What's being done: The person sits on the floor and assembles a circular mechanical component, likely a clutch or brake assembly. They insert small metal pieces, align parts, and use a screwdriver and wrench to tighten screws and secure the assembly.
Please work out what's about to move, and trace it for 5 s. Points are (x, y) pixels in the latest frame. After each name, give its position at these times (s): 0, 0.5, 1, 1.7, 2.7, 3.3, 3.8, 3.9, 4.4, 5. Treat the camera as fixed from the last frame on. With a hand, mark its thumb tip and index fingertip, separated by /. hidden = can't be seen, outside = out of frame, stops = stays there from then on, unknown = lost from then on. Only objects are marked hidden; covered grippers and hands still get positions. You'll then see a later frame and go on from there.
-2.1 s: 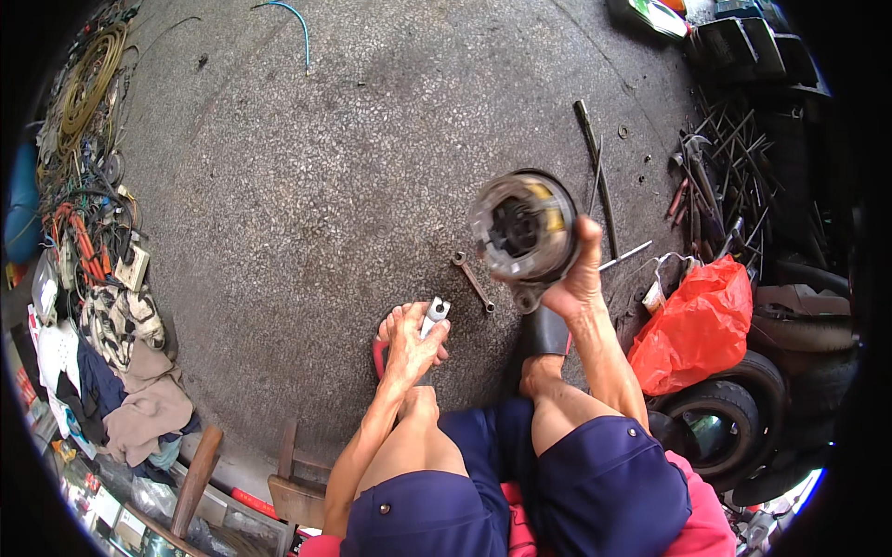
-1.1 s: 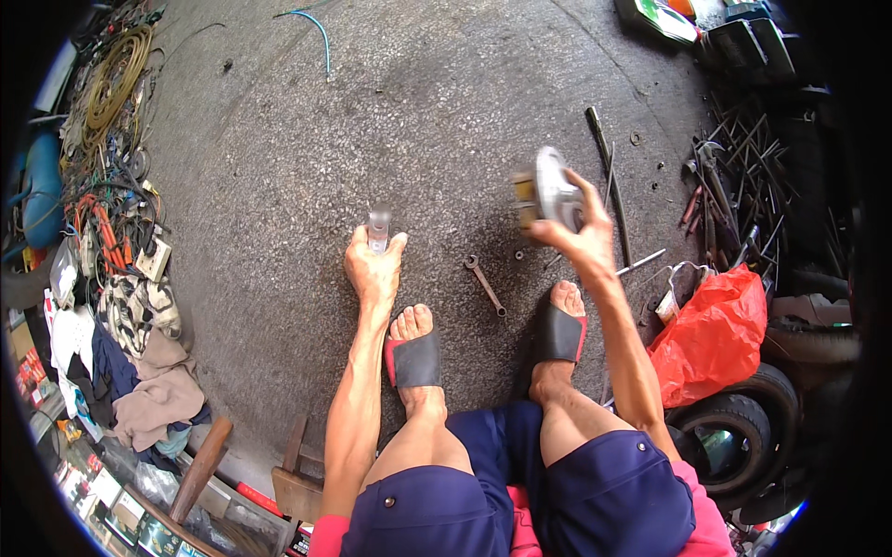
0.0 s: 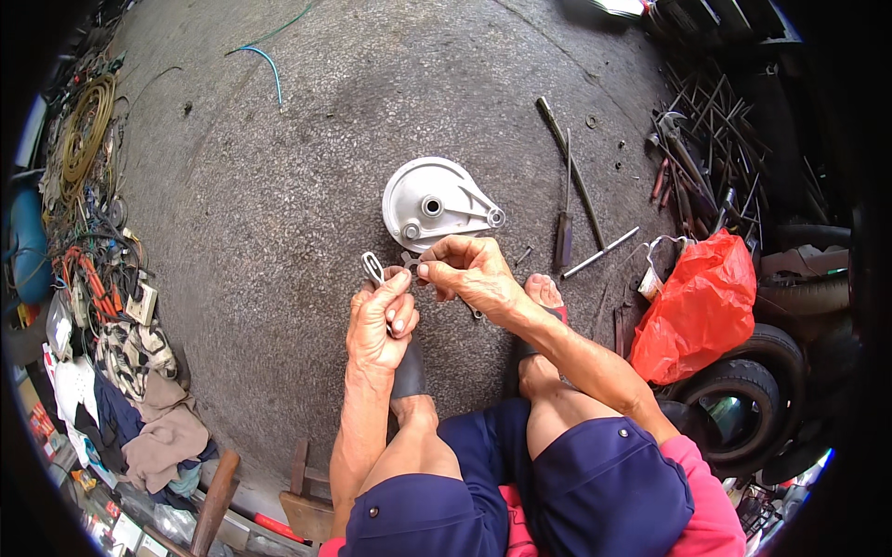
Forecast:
flat silver brake lever arm: (375, 272) (367, 234) (373, 229) (370, 233) (373, 235) (375, 235) (358, 252) (359, 255) (377, 234) (381, 233)
small metal indicator washer: (413, 263) (412, 226) stops
left hand: (398, 270)/(401, 272) (396, 237)/(391, 239) (397, 235)/(391, 237) (397, 234)/(392, 235) (398, 236)/(393, 237) (399, 237)/(394, 239) (359, 244)/(372, 247) (353, 250)/(372, 251) (399, 232)/(393, 237) (400, 233)/(393, 233)
right hand: (421, 269)/(419, 265) (422, 225)/(423, 210) (420, 243)/(419, 224) (420, 241)/(422, 227) (416, 242)/(423, 223) (418, 242)/(420, 224) (417, 243)/(421, 229) (418, 243)/(421, 229) (417, 243)/(418, 226) (417, 244)/(414, 223)

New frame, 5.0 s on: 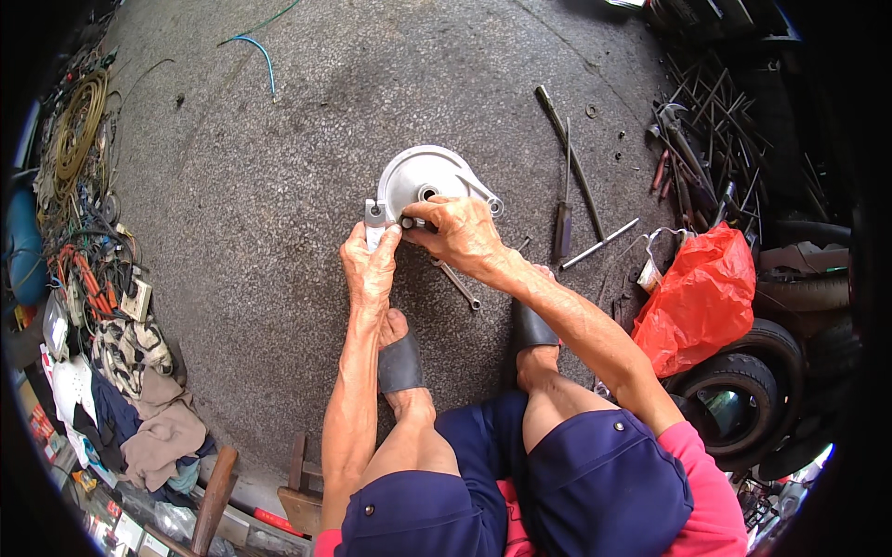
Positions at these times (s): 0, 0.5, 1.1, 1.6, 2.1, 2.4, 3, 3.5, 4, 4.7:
flat silver brake lever arm: (375, 224) (400, 240) (404, 239) (402, 244) (399, 238) (397, 238) (365, 227) (373, 224) stops
left hand: (395, 224)/(387, 225) (389, 239)/(410, 244) (398, 238)/(411, 239) (395, 238)/(412, 243) (398, 240)/(408, 241) (394, 240)/(405, 239) (385, 234)/(375, 233) (391, 229)/(387, 234) stops
right hand: (411, 235)/(408, 214) (418, 223)/(410, 209) (419, 221)/(416, 213) (505, 173)/(498, 175) (483, 196)/(483, 200) (481, 201)/(483, 208) (482, 200)/(483, 207) (482, 201)/(483, 206) (482, 200)/(483, 207) (405, 238)/(407, 215)

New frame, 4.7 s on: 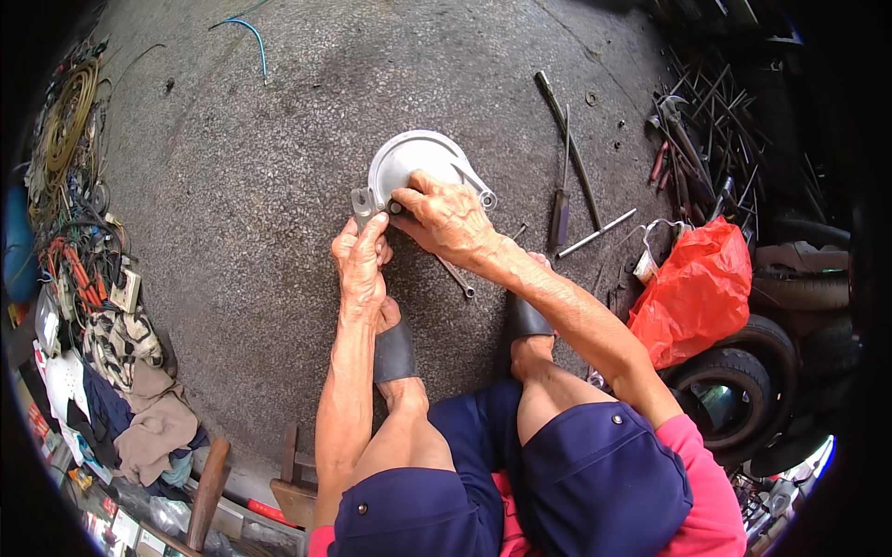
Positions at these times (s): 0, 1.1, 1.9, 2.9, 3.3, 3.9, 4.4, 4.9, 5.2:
flat silver brake lever arm: (365, 209) (362, 210) (364, 213) (368, 212) (355, 234) (399, 236) stops
left hand: (382, 217)/(378, 217) (379, 216)/(377, 219) (385, 216)/(381, 216) (386, 213)/(384, 212) (346, 232)/(370, 232) (393, 226)/(409, 222) stops
right hand: (398, 224)/(399, 200) (395, 223)/(401, 203) (399, 223)/(396, 198) (399, 219)/(394, 199) (438, 213)/(438, 196) (411, 217)/(408, 208) (418, 223)/(416, 215) (523, 203)/(527, 204) (564, 188)/(575, 185)

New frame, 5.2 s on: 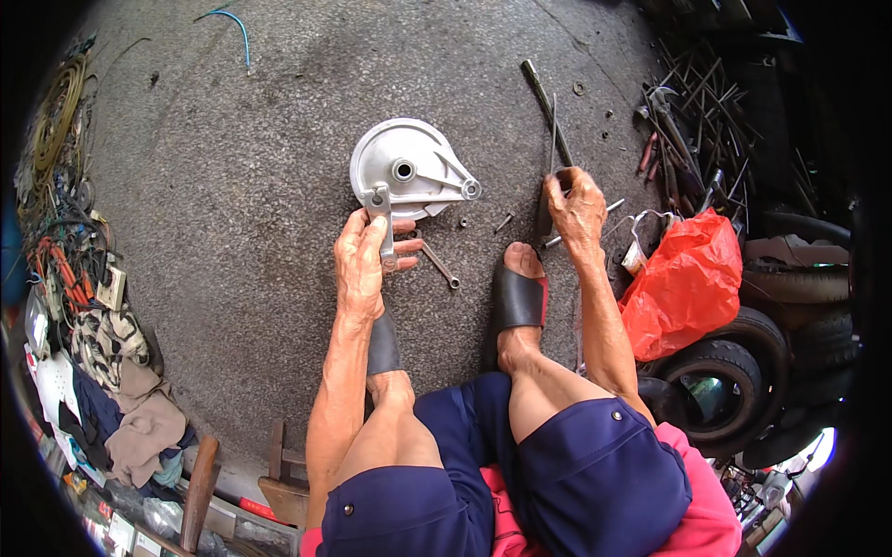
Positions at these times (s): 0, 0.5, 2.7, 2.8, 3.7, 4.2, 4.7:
T-handle socket wrench: (584, 220) (583, 222) (474, 174) (481, 172) (458, 239) (420, 232) (434, 230)
right hand: (554, 178)/(565, 175) (581, 181)/(588, 176) (511, 232)/(498, 228) (513, 230)/(502, 223) (484, 258)/(484, 237) (469, 255)/(468, 238) (483, 257)/(485, 242)

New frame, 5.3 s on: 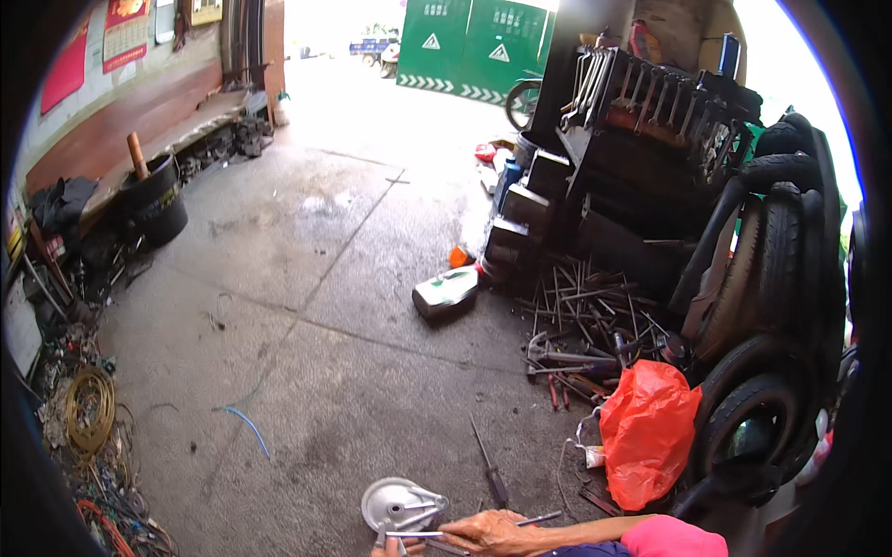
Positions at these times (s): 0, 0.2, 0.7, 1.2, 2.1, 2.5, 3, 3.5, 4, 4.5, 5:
T-handle socket wrench: (425, 535) (427, 521) (430, 525) (426, 517) (457, 488) (536, 445) (527, 460) (520, 465) stops
small steel bolt: (481, 501) (481, 501) (481, 501) (481, 501) (481, 501) (481, 501) (481, 501) (478, 502) (450, 517) (415, 533) (380, 522)
left hand: (395, 537)/(393, 529) (392, 528)/(402, 533) (396, 527)/(409, 529) (387, 532)/(403, 529) (386, 545)/(408, 544) (392, 525)/(382, 521) (406, 525)/(381, 520) (385, 534)/(381, 531) (408, 534)/(403, 530) (422, 545)/(409, 533) (373, 526)/(373, 520)
right hand: (446, 539)/(449, 531) (457, 530)/(459, 525) (461, 528)/(461, 521) (461, 523)/(462, 518) (489, 501)/(484, 503) (550, 453)/(542, 463) (539, 471)/(540, 469) (489, 497)/(492, 496) (480, 505)/(485, 498) (412, 538)/(414, 539) (454, 521)/(459, 513)

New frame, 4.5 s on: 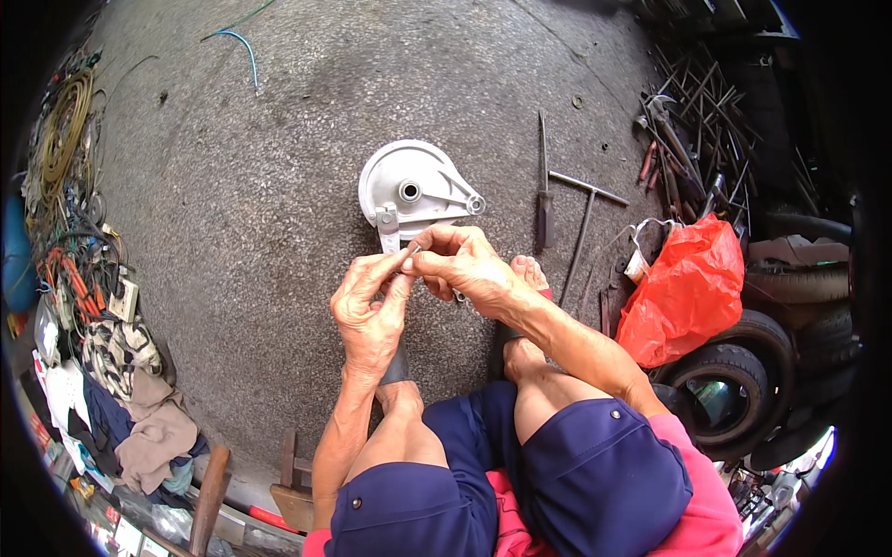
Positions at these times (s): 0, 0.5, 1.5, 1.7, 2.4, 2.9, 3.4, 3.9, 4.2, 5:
small steel bolt: (413, 252) (364, 216) (373, 215) stops
small steel nut: (468, 242) (469, 245) (424, 219) (413, 213) (403, 211) stops
left hand: (415, 275)/(405, 250) (355, 219)/(359, 209) (369, 219)/(365, 202) (368, 215)/(363, 200) (371, 214)/(366, 205) (369, 211)/(365, 207) (369, 210)/(364, 206) (367, 209)/(363, 207) (370, 212)/(364, 206) (368, 208)/(362, 194)
right hand: (407, 259)/(406, 260) (463, 248)/(471, 238) (434, 224)/(424, 216) (418, 219)/(414, 202) (404, 212)/(401, 203) (407, 215)/(403, 201) stops

